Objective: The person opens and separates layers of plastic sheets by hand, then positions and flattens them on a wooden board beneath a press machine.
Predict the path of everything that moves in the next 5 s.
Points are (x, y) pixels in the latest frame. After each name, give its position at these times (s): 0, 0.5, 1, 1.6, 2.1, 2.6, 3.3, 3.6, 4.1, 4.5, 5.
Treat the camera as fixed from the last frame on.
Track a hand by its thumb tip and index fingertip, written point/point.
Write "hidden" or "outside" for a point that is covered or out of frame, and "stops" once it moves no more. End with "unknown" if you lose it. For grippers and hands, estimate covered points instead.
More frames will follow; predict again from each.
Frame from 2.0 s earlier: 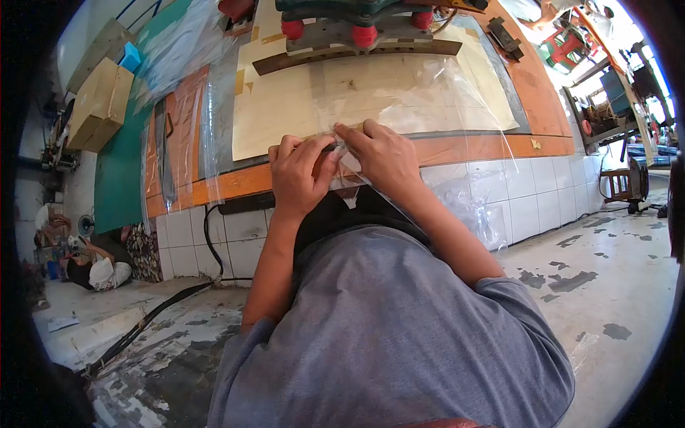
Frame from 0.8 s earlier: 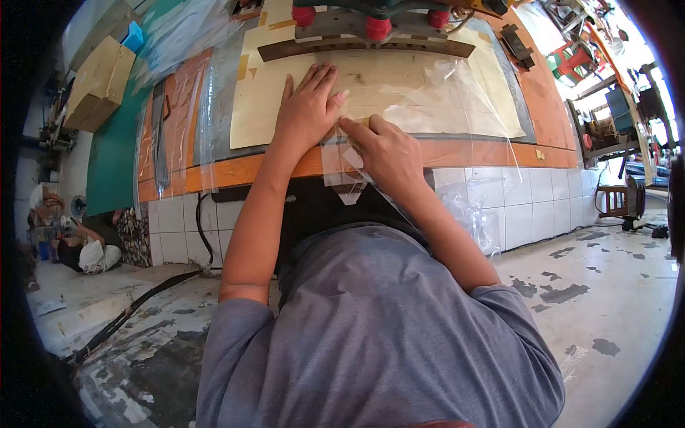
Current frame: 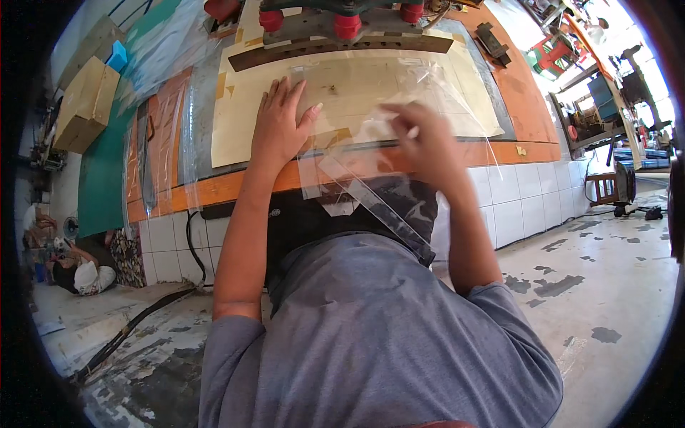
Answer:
clear plastic sheet: (387, 131) (386, 127) (374, 125) (392, 125) (394, 135) (395, 140) (393, 131) (382, 143) (387, 136) (377, 148) (355, 143)
left hand: (314, 107)/(300, 80) (317, 105)/(307, 82) (310, 101)/(301, 83) (281, 91)/(295, 94) (261, 111)/(276, 121) (267, 121)/(281, 124) (285, 143)/(285, 147) (257, 122)/(204, 116) (235, 163)/(258, 131) (225, 145)/(273, 98) (219, 146)/(236, 144)
right hand: (395, 122)/(386, 105) (427, 66)/(437, 66) (449, 74)/(448, 72) (526, 113)/(520, 108) (538, 116)/(527, 112) (540, 120)/(528, 117) (543, 125)/(531, 120) (522, 126)/(512, 122) (523, 133)/(514, 129) (504, 161)/(497, 153) (500, 147)/(493, 146)

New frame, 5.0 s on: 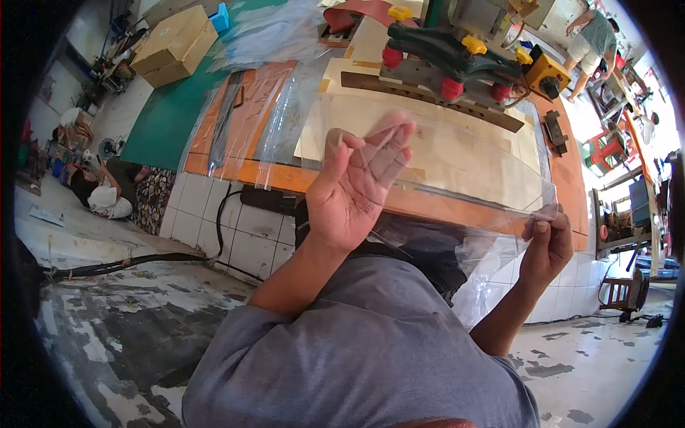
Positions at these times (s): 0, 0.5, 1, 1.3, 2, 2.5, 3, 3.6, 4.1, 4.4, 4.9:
clear plastic sheet: (441, 182) (434, 180) (437, 190) (429, 196) (399, 202) (360, 220) (344, 242) (411, 224) (444, 219) (437, 223) (447, 227)
left hand: (336, 141)/(356, 145) (314, 145)/(329, 146) (411, 201)/(431, 150) (406, 205)/(445, 185) (342, 186)/(363, 129) (172, 191)/(165, 148) (161, 180)/(159, 148) (276, 211)/(257, 129) (246, 189)/(260, 135) (264, 201)/(281, 202) (387, 224)/(385, 221)
right hand: (540, 219)/(535, 218) (537, 212)/(532, 211) (509, 178)/(512, 164) (485, 188)/(492, 155) (471, 251)/(501, 179) (480, 247)/(440, 248) (460, 226)/(406, 216) (515, 218)/(502, 226) (569, 249)/(566, 251) (550, 248)/(550, 250) (530, 235)/(533, 226)

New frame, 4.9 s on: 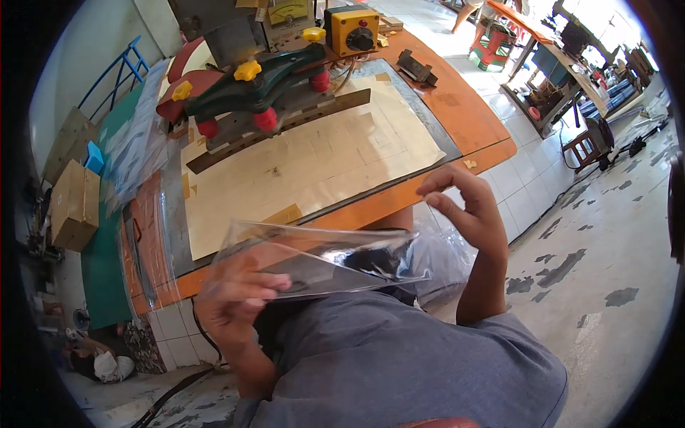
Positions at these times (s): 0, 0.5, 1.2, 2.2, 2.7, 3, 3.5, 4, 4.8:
clear plastic sheet: (316, 262) (392, 232) (398, 240) (220, 264) (251, 238) (261, 230) (285, 222) (288, 224) (352, 221)
left hand: (250, 301)/(260, 291) (420, 272)/(432, 258) (416, 273)/(433, 248) (220, 289)/(225, 286) (257, 254)/(261, 242) (279, 243)/(280, 212) (251, 257)/(249, 250) (213, 253)/(206, 254) (291, 244)/(285, 237)
right hand: (427, 199)/(427, 187) (441, 228)/(434, 203) (449, 218)/(450, 220) (261, 214)/(269, 215) (286, 239)/(288, 220) (302, 239)/(305, 221) (348, 189)/(362, 188) (398, 188)/(406, 187) (315, 231)/(327, 215)

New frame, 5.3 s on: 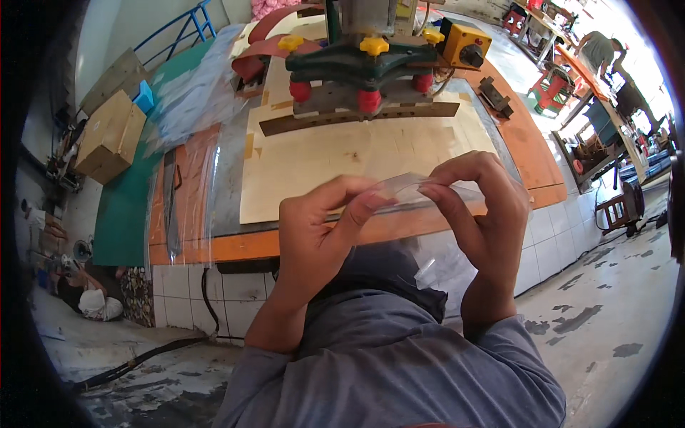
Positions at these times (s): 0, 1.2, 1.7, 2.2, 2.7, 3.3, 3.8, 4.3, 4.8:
clear plastic sheet: (412, 209) (449, 216) (445, 218) (420, 219) (371, 222) (343, 221) (330, 221) (324, 231) (329, 236)
left hand: (378, 196)/(373, 170) (358, 187)/(368, 180) (363, 197)/(364, 189) (318, 202)/(323, 199) (226, 206)/(236, 198) (188, 199)/(196, 197) (173, 206)/(183, 199) (164, 200)/(176, 195) (171, 196)/(184, 193)
right hand: (427, 189)/(444, 183) (395, 191)/(424, 177) (396, 198)/(420, 191) (388, 216)/(411, 200) (430, 203)/(451, 181) (442, 208)/(463, 171) (435, 214)/(448, 195) (431, 212)/(450, 204) (425, 210)/(448, 196)

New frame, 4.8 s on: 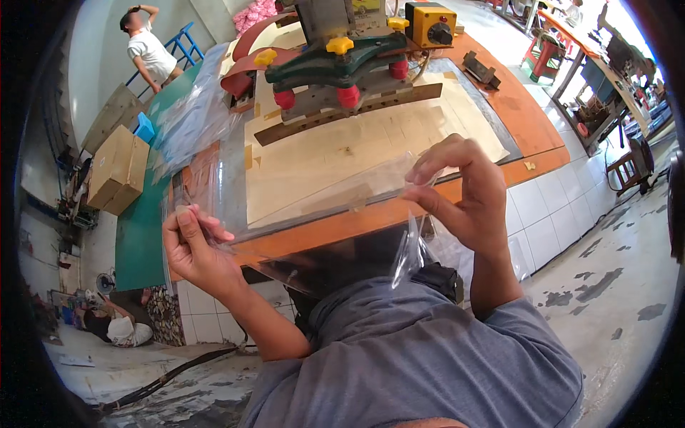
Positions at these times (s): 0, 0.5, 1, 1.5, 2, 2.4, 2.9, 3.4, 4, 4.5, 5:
clear plastic sheet: (319, 227) (323, 222) (328, 217) (349, 221) (361, 226) (367, 231) (360, 224) (359, 224) (355, 220) (350, 221) (350, 224)
left hand: (179, 213)/(190, 209) (182, 222)/(193, 221) (186, 219)/(196, 220) (224, 204)/(238, 207) (240, 189)/(258, 184) (243, 190)/(265, 186) (230, 196)/(252, 192) (214, 202)/(230, 198) (207, 212)/(223, 208) stops
right hand: (407, 191)/(424, 173) (405, 176)/(417, 164) (414, 174)/(417, 169) (486, 140)/(474, 153) (503, 138)/(498, 145) (507, 149)/(505, 154) (478, 163)/(487, 160) (455, 170)/(464, 157) (432, 181)/(447, 177) (441, 167)/(443, 169) (454, 155)/(455, 163)

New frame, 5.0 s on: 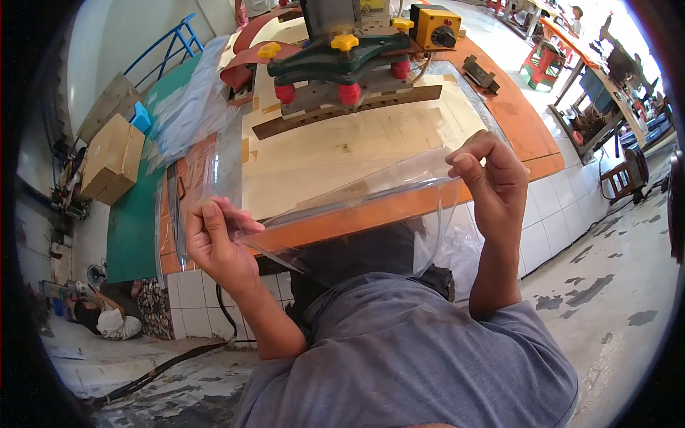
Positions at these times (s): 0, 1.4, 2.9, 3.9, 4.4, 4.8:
clear plastic sheet: (348, 219) (366, 223) (379, 227) (380, 220) (378, 211) (387, 211)
left hand: (204, 204)/(220, 203) (236, 184)/(258, 176) (256, 184)/(274, 187) (226, 185)/(243, 191) (224, 191)/(241, 194) (231, 192)/(248, 196)
right hand: (453, 155)/(454, 163) (504, 135)/(501, 155) (520, 146)/(512, 165) (504, 146)/(489, 155) (479, 152)/(481, 163) (491, 141)/(481, 164)

